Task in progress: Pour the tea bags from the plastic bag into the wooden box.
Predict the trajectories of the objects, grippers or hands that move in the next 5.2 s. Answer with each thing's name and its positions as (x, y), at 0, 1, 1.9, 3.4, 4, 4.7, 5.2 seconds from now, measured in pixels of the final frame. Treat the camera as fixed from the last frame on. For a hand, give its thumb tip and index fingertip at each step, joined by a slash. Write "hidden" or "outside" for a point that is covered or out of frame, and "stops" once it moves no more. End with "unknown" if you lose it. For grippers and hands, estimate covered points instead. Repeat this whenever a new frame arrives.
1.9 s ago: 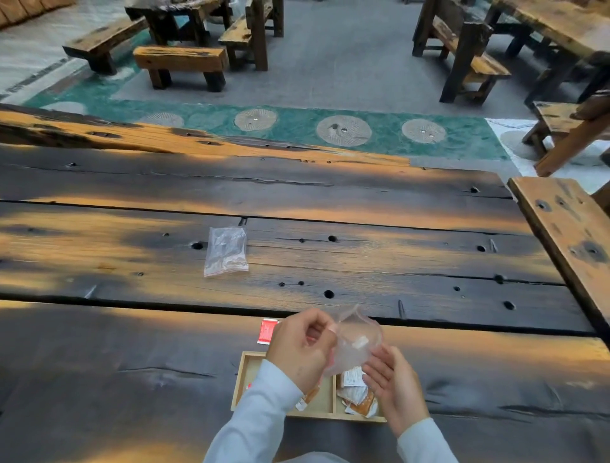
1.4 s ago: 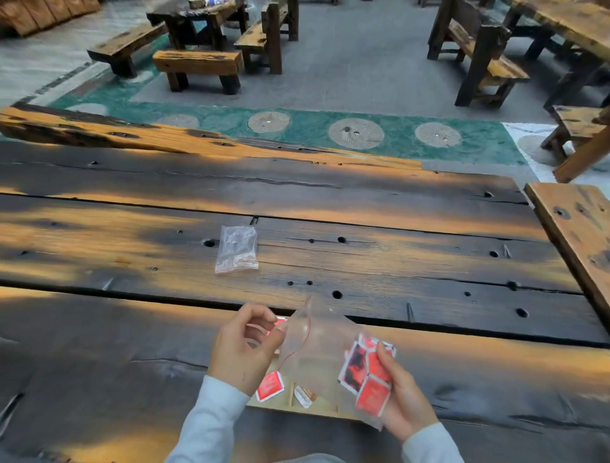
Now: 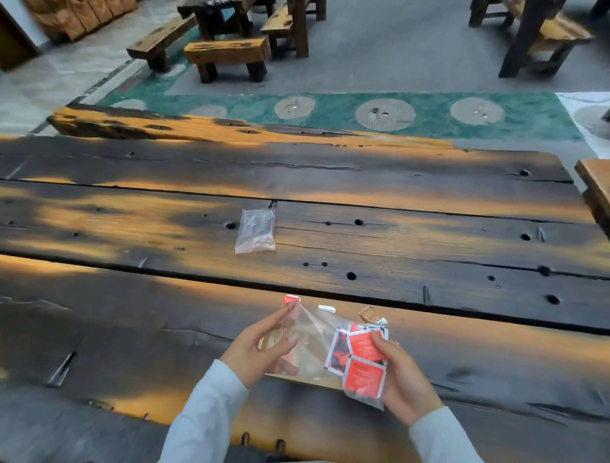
large clear zip bag: (329, 351) (318, 361) (325, 361) (322, 364) (345, 349) (348, 348) (322, 337)
bunch of red tea bags: (358, 360) (310, 353) (315, 352) (279, 347) (279, 350) (279, 345) (265, 337)
left hand: (297, 338)/(295, 304) (263, 345)/(268, 335) (273, 349)/(275, 338) (267, 353)/(271, 341) (255, 363)/(243, 356) (267, 347)/(247, 332) (268, 323)/(281, 321)
right hand: (366, 335)/(357, 335) (336, 343)/(327, 341) (345, 333)/(332, 333) (344, 329)/(327, 327) (367, 323)/(349, 318) (367, 321)/(350, 316) (330, 289)/(307, 294)

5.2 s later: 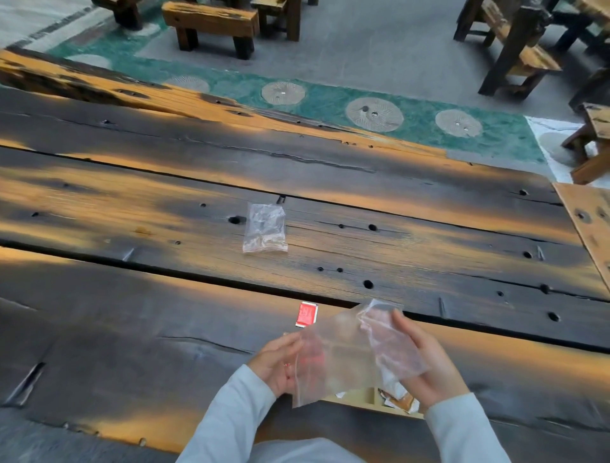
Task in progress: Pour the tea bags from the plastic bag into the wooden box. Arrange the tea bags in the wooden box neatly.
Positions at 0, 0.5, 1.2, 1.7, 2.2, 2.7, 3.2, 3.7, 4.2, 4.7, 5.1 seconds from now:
large clear zip bag: (353, 353) (290, 269) (277, 242) stops
single red tea bag: (307, 314) (307, 314) (307, 314) (307, 314) (307, 314) (307, 314) (307, 314) (307, 314) (310, 312) (302, 324) (300, 360)
left hand: (308, 343)/(314, 337) (266, 285)/(264, 280) (290, 354)/(291, 349) (291, 358)/(291, 351) (300, 361)/(291, 346) (301, 363)/(293, 340) (283, 348)/(282, 340) (293, 322)/(292, 312) (304, 318)/(302, 307) (297, 326)/(296, 315) (296, 365)/(289, 352)
right hand: (390, 312)/(363, 315) (384, 320)/(368, 319) (310, 356)/(312, 340) (340, 340)/(340, 336) (309, 358)/(312, 341) (302, 358)/(306, 335) (309, 345)/(310, 345) (328, 321)/(327, 319) (313, 319)/(313, 317) (311, 325)/(308, 326) (308, 364)/(308, 368)

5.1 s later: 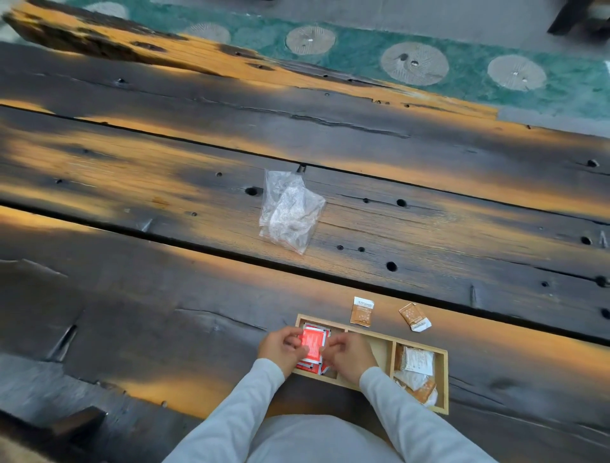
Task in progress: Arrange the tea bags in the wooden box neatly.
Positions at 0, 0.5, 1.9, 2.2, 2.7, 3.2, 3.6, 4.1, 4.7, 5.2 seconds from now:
brown and white tea bag: (361, 311) (361, 311) (369, 312) (371, 327) (363, 365) stops
brown and white tea bag: (415, 317) (415, 317) (415, 317) (415, 317) (415, 317) (415, 317) (413, 318) (406, 314) (416, 340) (415, 371)
left hand: (308, 349)/(302, 334) (329, 329)/(325, 310) (362, 311)/(365, 295) (358, 328)/(366, 313) (352, 360)/(349, 348) (401, 327)/(399, 312) (412, 313)/(405, 296) (413, 315)/(409, 302) (417, 342)/(413, 332) (384, 370)/(388, 364)
right hand: (320, 349)/(320, 354) (375, 339)/(368, 334) (382, 318)/(382, 311) (386, 334)/(387, 324) (393, 362)/(392, 359) (438, 339)/(431, 333) (434, 326)/(434, 319) (419, 319)/(416, 314) (441, 351)/(439, 348) (444, 396)/(438, 394)

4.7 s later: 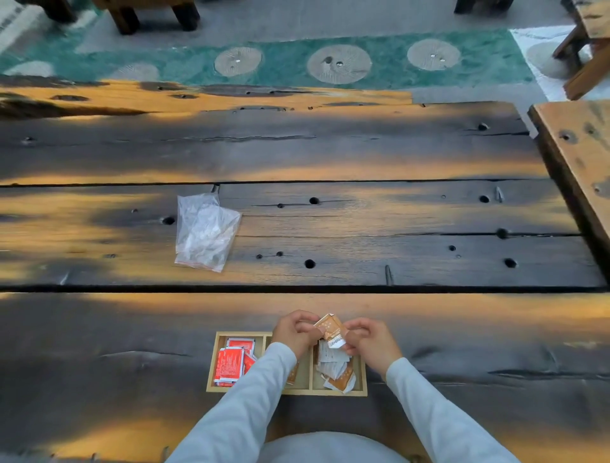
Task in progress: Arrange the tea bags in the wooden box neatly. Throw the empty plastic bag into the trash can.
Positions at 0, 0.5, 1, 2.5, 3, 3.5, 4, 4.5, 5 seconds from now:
large clear zip bag: (211, 237) (211, 237) (211, 237) (202, 241) (163, 262) (123, 318) (119, 362) outside outside
small clear plastic bag: (193, 213) (193, 213) (193, 213) (199, 229) (171, 251) (138, 308) (138, 348) outside outside
brown and white tea bag: (332, 330) (337, 360) (337, 360) hidden hidden hidden hidden hidden hidden
left hand: (321, 332)/(319, 324) (295, 367)/(296, 361) (213, 344)/(213, 343) (183, 242)/(186, 234) (144, 256)/(146, 252) (85, 302)/(86, 296) (38, 312)/(62, 305) outside outside
right hand: (346, 336)/(344, 334) (354, 379)/(352, 378) (326, 329)/(322, 335) (204, 232)/(216, 236) (162, 253)/(170, 252) (122, 300)/(117, 298) (181, 353)/(114, 368) outside unknown

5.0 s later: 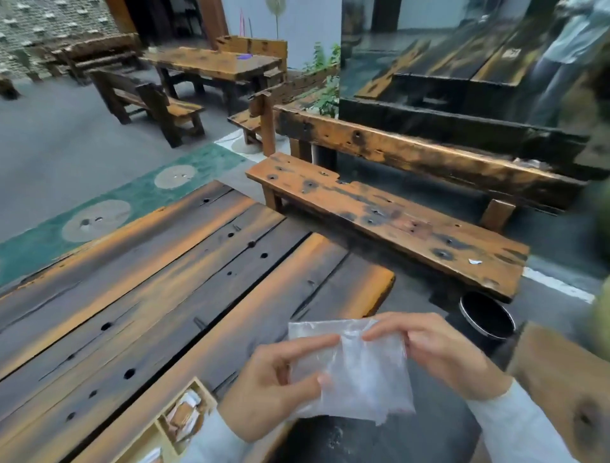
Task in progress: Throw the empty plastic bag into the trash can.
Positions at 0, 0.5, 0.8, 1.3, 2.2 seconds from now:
large clear zip bag: (351, 370) (482, 319) (507, 250) (491, 171) (568, 189)
small clear plastic bag: (349, 366) (496, 305) (510, 241) (492, 167) (581, 172)
left hand: (329, 378)/(338, 339) (435, 340)/(449, 314) (475, 284)/(480, 265) (463, 222)/(483, 202) (536, 228)/(541, 213)
right hand: (395, 332)/(367, 334) (483, 347)/(473, 323) (511, 292)/(506, 273) (497, 206)/(491, 207) (554, 223)/(549, 219)

